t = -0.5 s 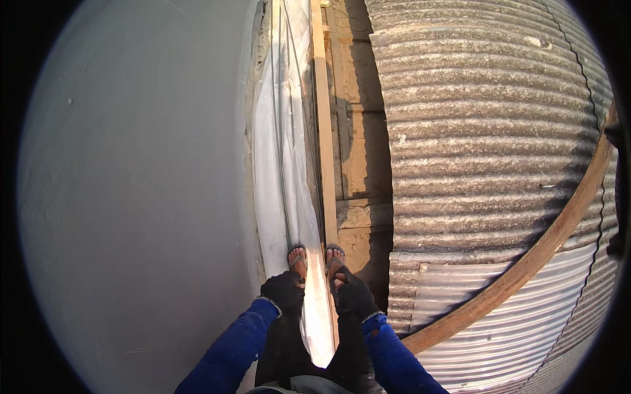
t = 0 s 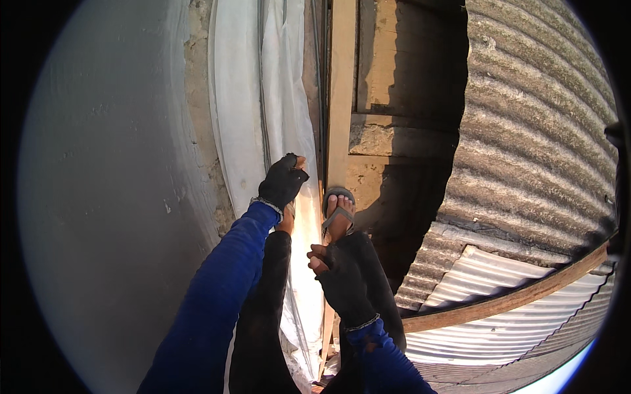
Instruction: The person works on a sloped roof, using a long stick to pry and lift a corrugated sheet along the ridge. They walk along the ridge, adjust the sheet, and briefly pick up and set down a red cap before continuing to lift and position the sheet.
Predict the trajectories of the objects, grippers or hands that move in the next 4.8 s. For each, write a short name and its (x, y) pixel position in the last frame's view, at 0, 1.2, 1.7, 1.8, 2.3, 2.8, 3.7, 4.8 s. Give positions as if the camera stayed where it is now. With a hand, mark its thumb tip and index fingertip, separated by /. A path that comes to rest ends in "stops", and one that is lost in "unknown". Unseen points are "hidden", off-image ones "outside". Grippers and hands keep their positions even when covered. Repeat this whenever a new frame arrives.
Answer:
long thin gray metal rod: (320, 108) (318, 100) (310, 104) (306, 103) (315, 104) (312, 104) (312, 104) (305, 107)
left hand: (305, 173)/(302, 161) (312, 86)/(307, 86) (311, 90)/(299, 89) (307, 89)/(298, 89) (319, 88)/(323, 88) (316, 87)/(320, 88) (319, 82)/(323, 84) (304, 75)/(304, 86)
right hand: (312, 261)/(313, 250) (315, 282)/(315, 268) (311, 280)/(311, 265) (310, 280)/(311, 264) (307, 279)/(308, 262) (308, 279)/(308, 264) (322, 275)/(317, 264) (292, 278)/(300, 258)

